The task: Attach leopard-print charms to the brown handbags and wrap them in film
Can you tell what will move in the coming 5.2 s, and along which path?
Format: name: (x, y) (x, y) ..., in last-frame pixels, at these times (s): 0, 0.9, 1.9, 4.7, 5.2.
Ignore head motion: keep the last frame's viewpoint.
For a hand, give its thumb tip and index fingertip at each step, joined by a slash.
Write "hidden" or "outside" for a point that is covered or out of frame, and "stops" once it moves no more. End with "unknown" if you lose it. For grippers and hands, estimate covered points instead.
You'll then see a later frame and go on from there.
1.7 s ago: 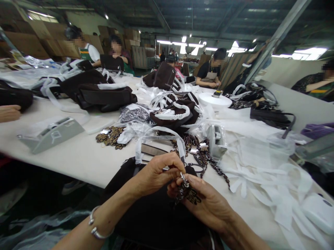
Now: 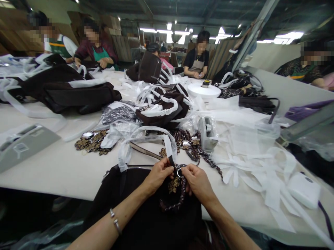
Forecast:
leopard-print charm with braided cord and ring: (175, 190) (174, 192) (176, 197) hidden (172, 181)
white wrapping film sheet: hidden hidden hidden (261, 209) (193, 197)
left hand: (178, 168)/(177, 166) (175, 172)/(176, 169) (175, 185)/(174, 184) unknown
right hand: (182, 167)/(184, 176) (179, 168)/(183, 176) (180, 185)/(185, 184) (237, 182)/(220, 176) (177, 183)/(179, 179)

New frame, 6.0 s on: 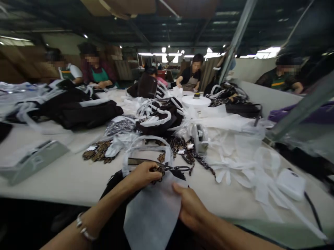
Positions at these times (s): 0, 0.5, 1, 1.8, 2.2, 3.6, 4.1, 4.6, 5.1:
leopard-print charm with braided cord and ring: (158, 174) (156, 188) (159, 194) (159, 209) hidden hidden hidden hidden hidden
white wrapping film sheet: (153, 214) (147, 223) (156, 220) (157, 220) (166, 217) (158, 221) (150, 226) (145, 231) (143, 232)
left hand: (160, 177)/(159, 180) (165, 182)/(159, 188) (164, 195)/(161, 204) (158, 194)/(159, 193) (156, 212)/(163, 195) (163, 190)/(163, 192) (159, 195)/(157, 196) (163, 197)/(158, 194) (156, 198)/(160, 188)
right hand: (170, 184)/(165, 181) (163, 182)/(159, 186) (164, 183)/(162, 185) (164, 187)/(163, 188) (162, 189)/(164, 189) (162, 191)/(160, 191) (167, 206)/(162, 199) (161, 198)/(159, 201) (157, 193)/(155, 186)

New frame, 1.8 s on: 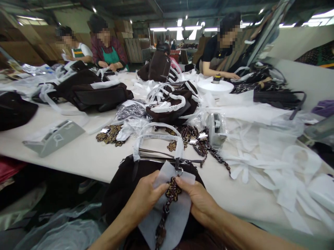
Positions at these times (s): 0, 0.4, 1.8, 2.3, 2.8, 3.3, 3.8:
white wrapping film sheet: (167, 208) (177, 207) (168, 209) (159, 212) (154, 216) (153, 217) (160, 208)
left hand: (170, 184)/(170, 182) (166, 199)/(174, 184) (174, 180)/(174, 181) (169, 183)/(168, 184) (174, 187)/(168, 182) (167, 187)/(171, 178) (164, 183)/(166, 183)
right hand: (176, 178)/(174, 177) (174, 179)/(175, 179) (174, 181)/(171, 180) (178, 197)/(173, 189) (172, 188)/(170, 191) (168, 182)/(166, 175) (170, 173)/(169, 169)

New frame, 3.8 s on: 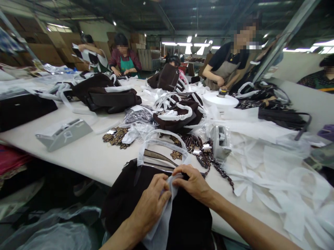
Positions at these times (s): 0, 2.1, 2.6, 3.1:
white wrapping film sheet: (163, 217) hidden hidden (171, 191)
right hand: (174, 181)/(173, 177) (235, 137)/(228, 140) (229, 140)/(230, 140) (230, 152)/(230, 152)

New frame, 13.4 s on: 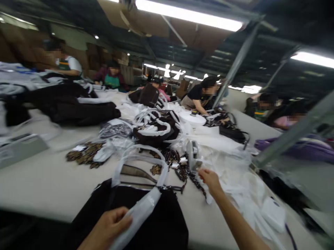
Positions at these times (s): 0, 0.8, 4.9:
white wrapping film sheet: (138, 217) (122, 236) (136, 208)
left hand: (137, 213)/(130, 226) (132, 218)/(130, 225) (106, 238)/(104, 227)
right hand: (197, 166)/(197, 169) (136, 211)/(140, 210) (106, 225)/(103, 212)

